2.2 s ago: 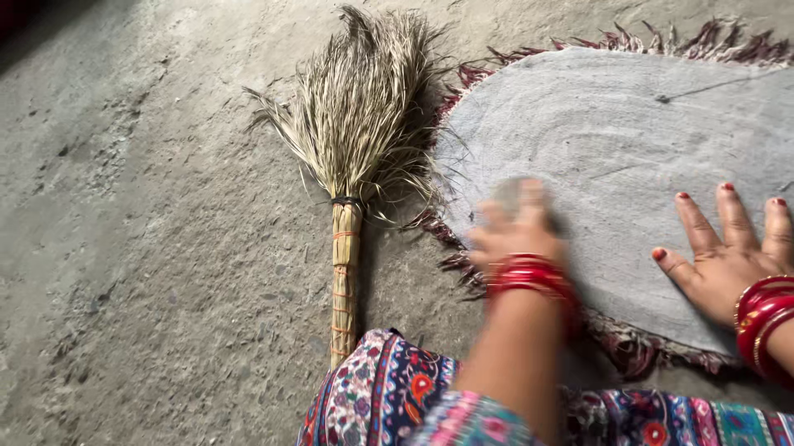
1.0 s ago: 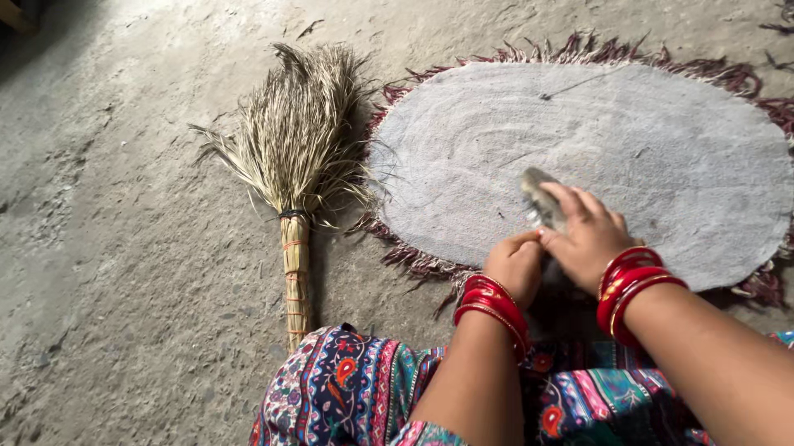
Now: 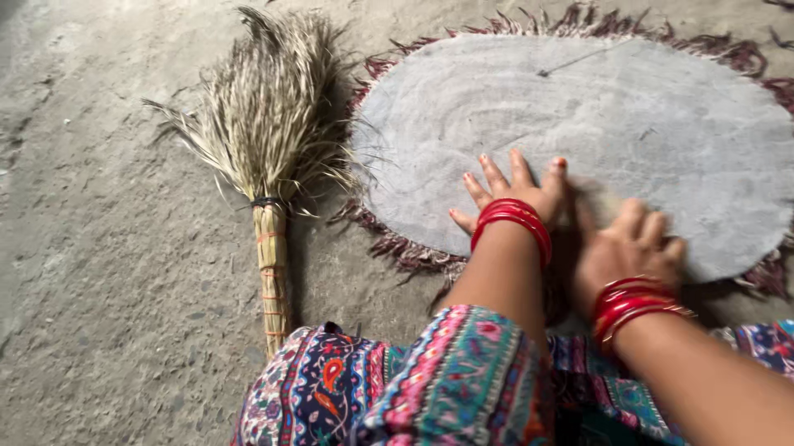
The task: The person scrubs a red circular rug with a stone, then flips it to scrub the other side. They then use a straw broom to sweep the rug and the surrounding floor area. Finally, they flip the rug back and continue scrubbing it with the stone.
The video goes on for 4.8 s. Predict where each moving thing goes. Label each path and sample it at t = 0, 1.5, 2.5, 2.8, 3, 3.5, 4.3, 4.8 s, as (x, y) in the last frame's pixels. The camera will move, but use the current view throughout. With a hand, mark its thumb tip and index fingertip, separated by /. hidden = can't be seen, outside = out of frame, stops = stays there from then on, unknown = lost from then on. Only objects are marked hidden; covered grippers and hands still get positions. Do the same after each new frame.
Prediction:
flat oval stone-like scrubber: (602, 217) (603, 76) outside (533, 41) (616, 0) (622, 53) (706, 70) (657, 114)
left hand: (561, 163)/(513, 152) (549, 184)/(505, 118) (562, 159)/(497, 84) (564, 163)/(493, 85) (570, 164)/(493, 83) (563, 169)/(487, 84) (559, 152)/(513, 101) (536, 157)/(517, 111)
right hand: (550, 235)/(548, 177) (571, 121)/(558, 87) (575, 50)/outside (531, 87)/(513, 60) (546, 54)/(537, 16) (599, 93)/(591, 53) (656, 99)/(673, 54) (610, 154)/(605, 109)

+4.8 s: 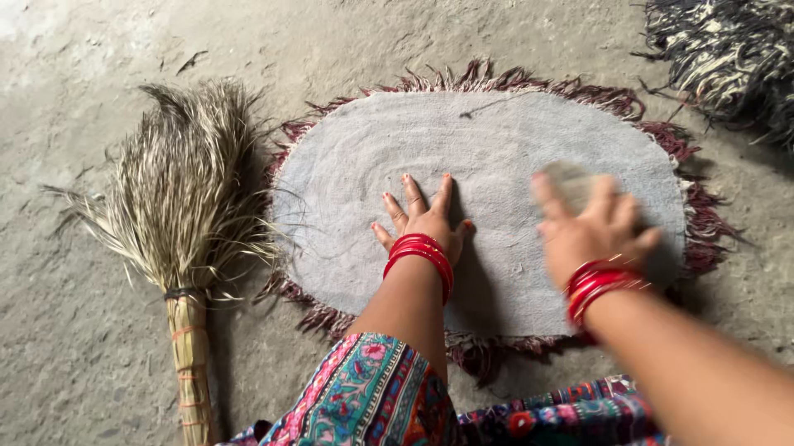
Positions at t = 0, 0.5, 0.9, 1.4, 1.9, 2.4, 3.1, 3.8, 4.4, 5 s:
oval red-fringed rug with grey backing: (481, 211) (481, 211) (481, 211) (543, 207) (529, 258) (497, 139) (466, 163) (467, 169) (490, 221) (516, 211)
flat oval stone-like scrubber: (577, 198) outside outside outside hidden hidden hidden hidden hidden (762, 211)
left hand: (471, 228)/(448, 179) (471, 235)/(447, 181) (557, 351)/(518, 265) (448, 378)/(455, 319) (422, 383)/(396, 358) (368, 216)/(378, 175) (401, 295)/(403, 260) (343, 245)/(300, 250) (486, 300)/(383, 270) outside/(739, 214)
right hand: (544, 225)/(534, 178) (677, 214)/(682, 150) (598, 380)/(581, 308) (618, 286)/(599, 252) (638, 271)/(677, 180) (613, 125)/(630, 98) (508, 270)/(471, 203) (532, 222)/(522, 195) (596, 289)/(562, 255) (745, 280)/(788, 175)

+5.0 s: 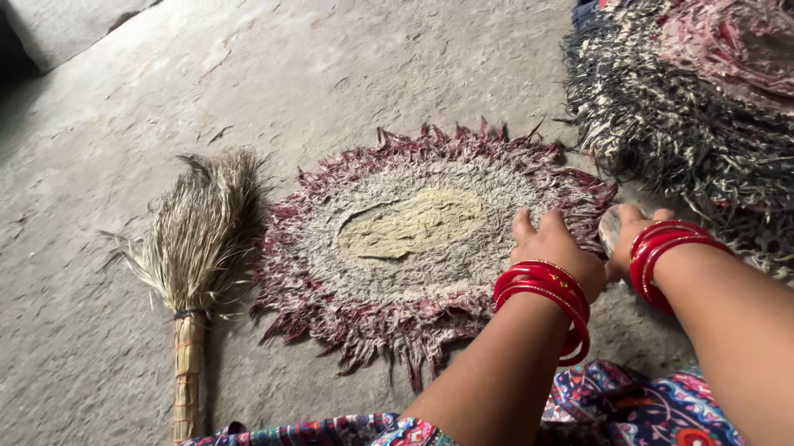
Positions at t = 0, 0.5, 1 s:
flat oval stone-like scrubber: (623, 232) (527, 186) (441, 188)
left hand: (614, 271)/(546, 216) (504, 254)/(481, 211) (432, 214)/(414, 191)
right hand: (605, 278)/(632, 206) (520, 228)/(520, 159) (451, 233)/(438, 197)

